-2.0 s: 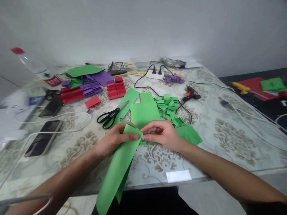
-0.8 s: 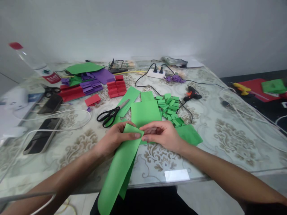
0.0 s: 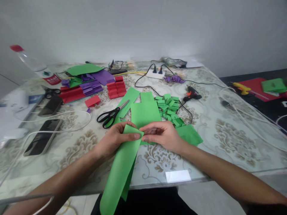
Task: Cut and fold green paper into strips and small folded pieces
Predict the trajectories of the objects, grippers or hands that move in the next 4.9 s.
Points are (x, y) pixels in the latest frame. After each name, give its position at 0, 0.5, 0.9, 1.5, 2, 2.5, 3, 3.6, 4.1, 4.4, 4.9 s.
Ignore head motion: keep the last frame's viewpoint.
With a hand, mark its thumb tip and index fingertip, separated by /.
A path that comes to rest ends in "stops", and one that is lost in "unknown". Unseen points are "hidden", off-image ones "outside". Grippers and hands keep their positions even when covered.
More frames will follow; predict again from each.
long green paper strip: (120, 168) (120, 168) (120, 168) (120, 169) (120, 169) (120, 169) (120, 169) (120, 169) (118, 169) (118, 169) (125, 163)
left hand: (141, 136)/(136, 132) (142, 135)/(136, 132) (142, 135)/(136, 132) (141, 135)/(136, 132) (142, 135)/(136, 132) (141, 135)/(137, 132) (141, 136)/(137, 132) (141, 135)/(136, 131) (142, 134)/(136, 130) (142, 136)/(137, 132) (135, 121)/(132, 128)
right hand: (142, 141)/(140, 130) (142, 141)/(139, 131) (141, 141)/(140, 131) (141, 142)/(140, 131) (141, 143)/(139, 131) (142, 142)/(139, 132) (141, 142)/(140, 132) (141, 142)/(139, 132) (142, 134)/(141, 131) (139, 135)/(143, 141) (144, 128)/(148, 134)

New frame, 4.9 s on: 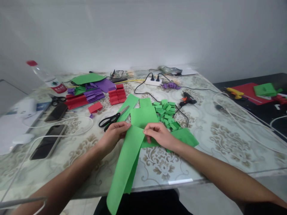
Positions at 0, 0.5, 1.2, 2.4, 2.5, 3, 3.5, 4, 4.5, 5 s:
long green paper strip: (125, 164) (124, 158) (133, 143) (150, 149) (152, 153) (156, 162) (156, 162) (157, 163) stops
left hand: (134, 125)/(132, 131) (136, 127)/(133, 133) (138, 132)/(132, 139) (137, 129)/(130, 137) (139, 133)/(133, 140) (142, 140)/(135, 147) (141, 139)/(137, 144) (139, 139)/(140, 132) (139, 140)/(141, 134) (138, 137)/(138, 136)
right hand: (142, 131)/(146, 137) (143, 130)/(146, 135) (147, 122)/(150, 125) (139, 134)/(141, 137) (139, 131)/(140, 135) (139, 135)/(140, 129) (139, 135)/(141, 130) (140, 137)/(140, 130) stops

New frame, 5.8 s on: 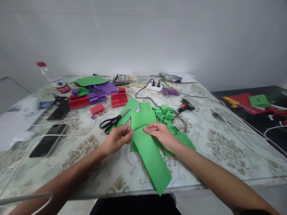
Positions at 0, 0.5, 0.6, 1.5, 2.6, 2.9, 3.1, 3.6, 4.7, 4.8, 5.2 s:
long green paper strip: (152, 158) (151, 155) (152, 155) (141, 153) (131, 134) (131, 133) (131, 132) (137, 140) (129, 135) stops
left hand: (133, 132)/(131, 138) (133, 130)/(130, 135) (134, 131)/(131, 136) (132, 130)/(128, 133) (122, 117)/(118, 120) (121, 117)/(118, 120) (121, 117)/(118, 120) (127, 122)/(125, 125) (119, 115)/(117, 119) stops
right hand: (143, 129)/(145, 130) (142, 131)/(146, 136) (141, 133)/(146, 138) (137, 142)/(148, 146) (144, 130)/(148, 136) (144, 130)/(148, 135) (145, 129)/(148, 135) (142, 135)/(147, 141) (146, 136)/(147, 139) stops

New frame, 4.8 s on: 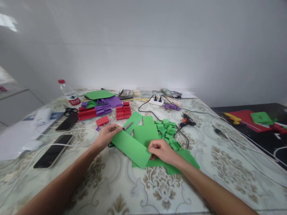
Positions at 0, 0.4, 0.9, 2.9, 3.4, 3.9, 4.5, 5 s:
long green paper strip: (131, 148) (131, 147) (131, 146) (126, 138) hidden hidden (147, 170) (145, 170)

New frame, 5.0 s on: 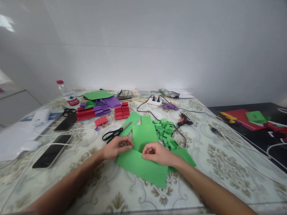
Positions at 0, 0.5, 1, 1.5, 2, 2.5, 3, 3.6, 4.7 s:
long green paper strip: (143, 168) (146, 176) (129, 149) (129, 147) (130, 146) (130, 145) (129, 144) (128, 145) (128, 150)
left hand: (133, 146)/(132, 147) (138, 156)/(137, 158) (122, 136)/(121, 138) (121, 135)/(120, 136) (121, 134)/(120, 137) (122, 134)/(121, 136) (122, 133)/(121, 136) (120, 131)/(121, 135) (123, 130)/(121, 136)
right hand: (141, 157)/(144, 157) (140, 159)/(142, 158) (147, 147)/(150, 148) (149, 144)/(151, 146) (150, 143)/(152, 144) (151, 141)/(152, 142) (150, 141)/(152, 142) (149, 142)/(151, 142) (148, 144)/(150, 144)

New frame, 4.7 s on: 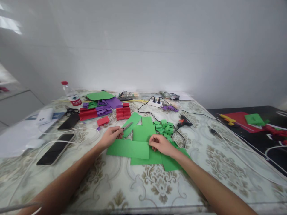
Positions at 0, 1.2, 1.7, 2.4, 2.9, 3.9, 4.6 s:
right hand: (148, 144)/(150, 144) (149, 144)/(150, 145) (149, 144)/(150, 144) (149, 144)/(150, 145) (149, 144)/(150, 145) (148, 144)/(150, 145) (151, 137)/(154, 138)

